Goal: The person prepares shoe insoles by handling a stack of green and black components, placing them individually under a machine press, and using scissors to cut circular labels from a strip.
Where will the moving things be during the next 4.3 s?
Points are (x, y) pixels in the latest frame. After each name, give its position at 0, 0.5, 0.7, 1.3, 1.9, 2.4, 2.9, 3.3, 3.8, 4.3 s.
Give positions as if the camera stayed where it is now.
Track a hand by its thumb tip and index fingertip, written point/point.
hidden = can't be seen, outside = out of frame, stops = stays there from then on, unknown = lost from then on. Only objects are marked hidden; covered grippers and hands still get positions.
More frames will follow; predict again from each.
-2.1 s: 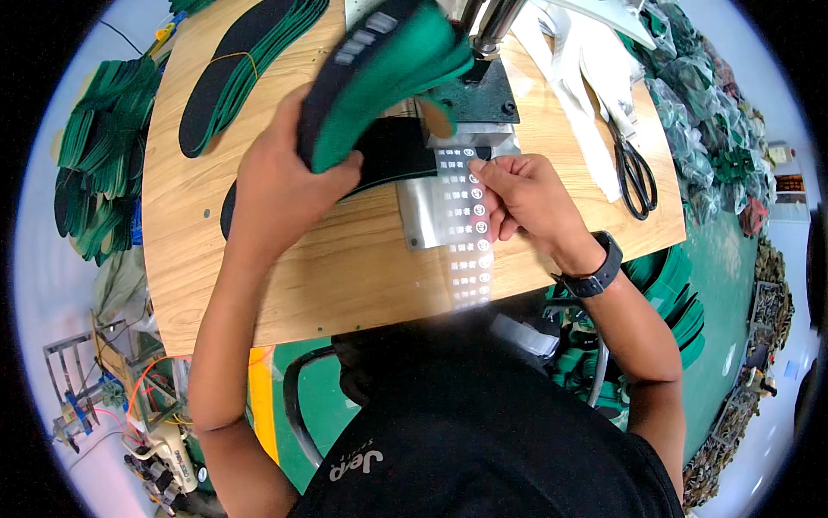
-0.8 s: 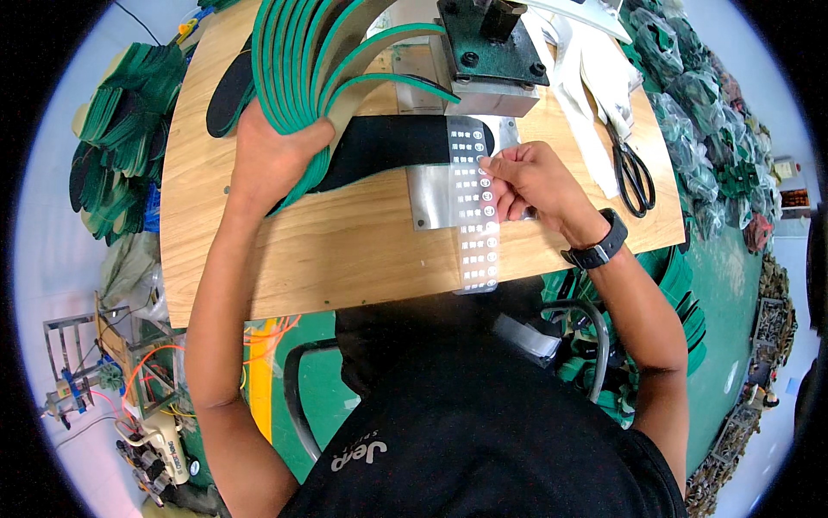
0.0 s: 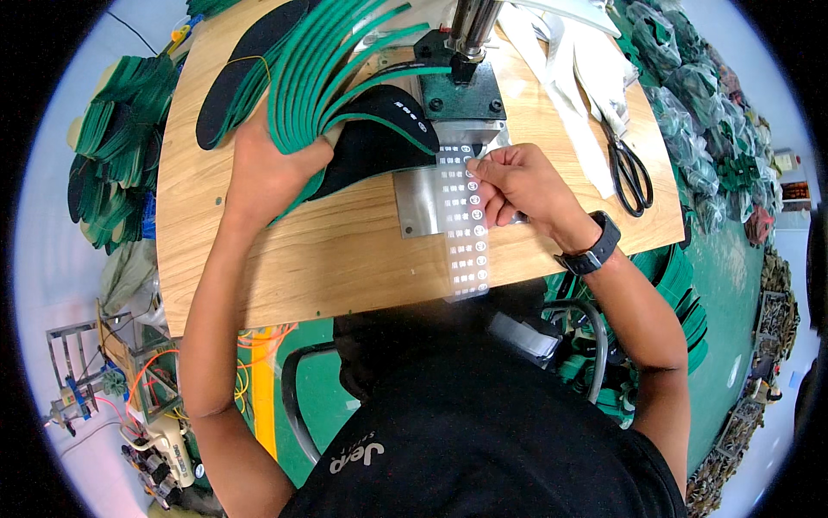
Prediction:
stack of green and black insoles: (330, 123) (329, 132) (355, 129) (285, 160) (473, 280) (659, 174) (669, 177) stops
stack of green and black insoles: (239, 75) (239, 75) (239, 75) (239, 75) (239, 75) (239, 75) (239, 75) (239, 75) (281, 21) (232, 232)
clear strip of white labels: (464, 218) (488, 207) (539, 181) (607, 196) (583, 202) (569, 205) (540, 203) (526, 114) stops
yellow rubber band: (248, 58) (248, 58) (248, 58) (248, 58) (248, 58) (248, 58) (248, 58) (248, 58) (274, 59) (225, 228)
left hand: (328, 135)/(319, 102) (333, 166)/(308, 108) (332, 157)/(315, 83) (266, 242)/(216, 180) (325, 287)/(291, 215) (542, 241)/(542, 195) (461, 204)/(479, 171) (209, 62)/(206, 56) (275, 51)/(243, 36) (185, 182)/(179, 156)
right hand: (468, 161)/(478, 189) (503, 155)/(495, 157) (586, 71)/(588, 62) (369, 360)/(324, 290) (623, 337)/(663, 242) (674, 165)/(695, 166) (535, 135)/(538, 133) outside (610, 109)/(615, 98) (329, 252)/(311, 206)

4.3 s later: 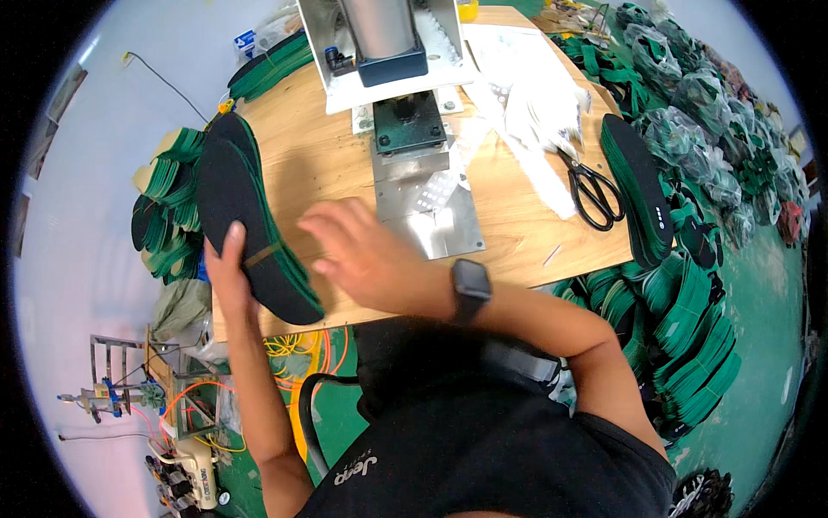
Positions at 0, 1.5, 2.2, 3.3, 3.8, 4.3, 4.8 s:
stack of green and black insoles: (252, 220) (272, 230) (361, 252) (357, 264) (362, 257) (361, 252) (380, 238)
yellow rubber band: (263, 254) (347, 232) (445, 197) (442, 197) (448, 200) (463, 194) (490, 204)
left hand: (239, 224)/(234, 209) (252, 313)/(255, 249) (328, 279)/(308, 230) (316, 304)/(299, 249) (314, 299)/(291, 245) (302, 261)/(293, 231) (331, 283)/(302, 201)
right hand: (320, 267)/(308, 238) (322, 325)/(319, 246) (439, 266)/(420, 201) (435, 263)/(425, 216) (436, 270)/(426, 206) (449, 236)/(446, 198) (466, 266)/(473, 194)

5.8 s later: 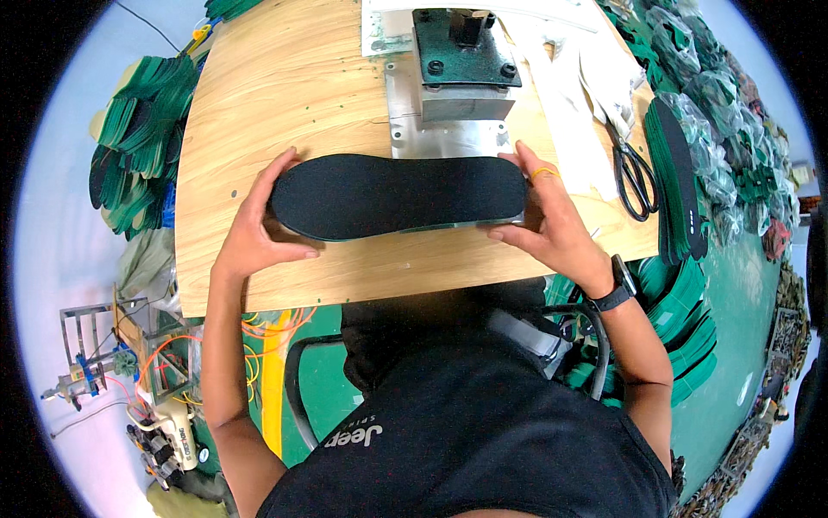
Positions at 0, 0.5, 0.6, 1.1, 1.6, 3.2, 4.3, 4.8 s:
stack of green and black insoles: (399, 196) (394, 174) (393, 169) (385, 144) stops
clear strip of white labels: hidden hidden hidden hidden (575, 159) (478, 248) (457, 279) (459, 292)
black scissors: (629, 166) (629, 166) (629, 166) (629, 166) (629, 166) (642, 200) (530, 326) (529, 325)
yellow rubber band: (542, 174) (536, 142) (538, 134) (571, 135) (599, 137) hidden hidden hidden
blank clear strip end: hidden hidden hidden hidden hidden (502, 176) (484, 205) (489, 220)
left hand: (317, 256)/(294, 151) (316, 227)/(286, 128) (314, 218)/(286, 124) (313, 194)/(284, 102) (242, 206)/(239, 178) (476, 249)/(490, 250) (451, 278)/(462, 278) (458, 279)/(466, 287)
right hand: (494, 233)/(519, 144) (492, 200)/(509, 128) (489, 187)/(506, 121) (477, 158)/(493, 105) (576, 154)/(578, 142) (638, 213)/(661, 186) (553, 388)/(499, 300) (543, 390)/(505, 294)

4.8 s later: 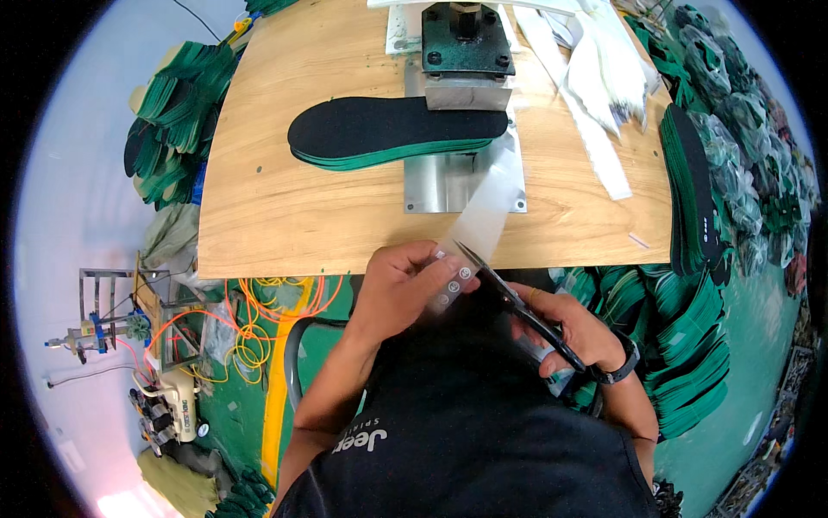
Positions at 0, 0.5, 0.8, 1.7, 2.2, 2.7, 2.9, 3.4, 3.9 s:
clear strip of white labels: (454, 272) (458, 286) (449, 307) (489, 280) (473, 206) (481, 187) stops
black scissors: (524, 315) (531, 318) (517, 320) (630, 172) stops
yellow rubber band: hidden hidden hidden (530, 282) (507, 193) (496, 144) (499, 134) (498, 137) hidden
blank clear strip end: (489, 205) (507, 206) (500, 206) hidden hidden hidden hidden hidden hidden
left hand: (454, 258)/(463, 268) (470, 266)/(472, 277) (474, 278)/(471, 288) (478, 260)/(509, 252) (430, 157)/(423, 108) (428, 146)/(410, 98) stops
right hand: (532, 384)/(504, 283) (537, 384)/(508, 287) (514, 365)/(514, 293) (498, 317)/(506, 284) (482, 201)/(480, 221) (491, 144)/(488, 164) (487, 136)/(485, 154) stops

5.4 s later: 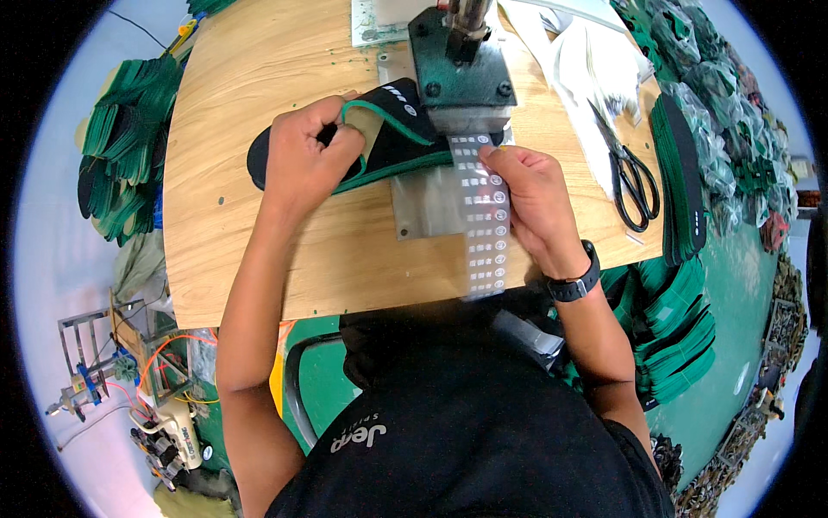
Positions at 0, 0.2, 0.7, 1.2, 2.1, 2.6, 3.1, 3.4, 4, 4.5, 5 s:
stack of green and black insoles: (375, 140) (374, 140) (379, 134) (382, 139) (361, 138) (379, 137) (381, 135) (352, 138) (372, 133) (383, 136) (347, 134)
clear strip of white labels: (483, 214) (478, 216) (528, 211) (506, 219) (474, 211) (472, 214) (518, 217) (476, 212) (478, 217) (505, 223) (475, 210)
left hand: (346, 129)/(351, 127) (390, 147)/(371, 100) (386, 146)/(379, 115) (410, 153)/(391, 88) (351, 101)/(350, 87) (397, 150)/(385, 93) (390, 144)/(382, 90) (321, 107)/(328, 107) (385, 141)/(370, 99) (384, 142)/(378, 101) (328, 106)/(332, 109)
right hand: (485, 150)/(480, 171) (482, 149)/(480, 175) (551, 148)/(538, 157) (532, 142)/(516, 155) (479, 145)/(478, 173) (479, 147)/(477, 174) (543, 142)/(529, 151) (477, 147)/(479, 172) (481, 152)/(480, 179) (527, 149)/(515, 162) (479, 151)/(477, 176)

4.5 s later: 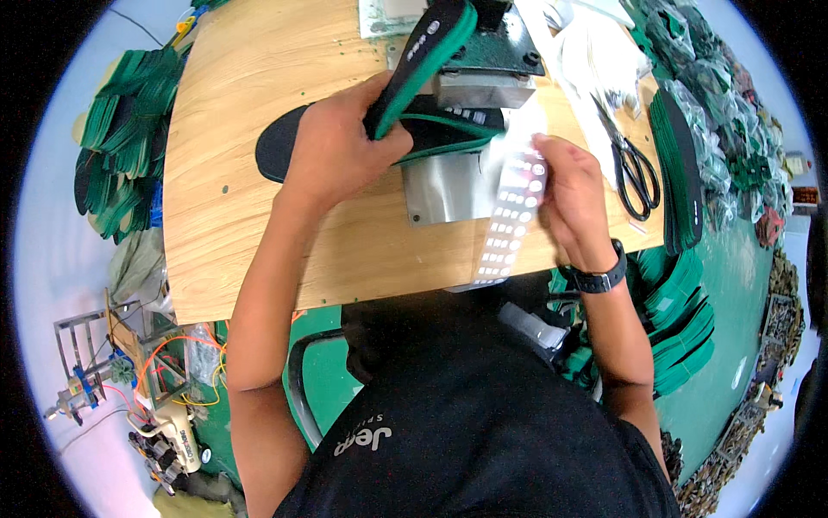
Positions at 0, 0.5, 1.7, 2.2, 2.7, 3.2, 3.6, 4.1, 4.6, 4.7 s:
stack of green and black insoles: (395, 123) (360, 120) (357, 121) (359, 127) (386, 119) (350, 131) (358, 131) (392, 124) (346, 128) (347, 128)
clear strip of white labels: (515, 210) (485, 198) (479, 199) (482, 199) (475, 206) (472, 202) (475, 199) (473, 212) (473, 203) (474, 202)
left hand: (396, 129)/(390, 89) (342, 91)/(345, 95) (342, 98)/(344, 91) (346, 104)/(344, 102) (399, 147)/(389, 103) (337, 113)/(338, 103) (342, 121)/(338, 112) (401, 153)/(391, 76) (334, 117)/(331, 107) (331, 117)/(327, 109)
right hand: (536, 138)/(525, 151) (489, 139)/(487, 164) (484, 134)/(490, 164) (481, 139)/(489, 167) (488, 145)/(488, 172) (477, 138)/(486, 169) (479, 143)/(487, 171) (485, 148)/(489, 179) stops

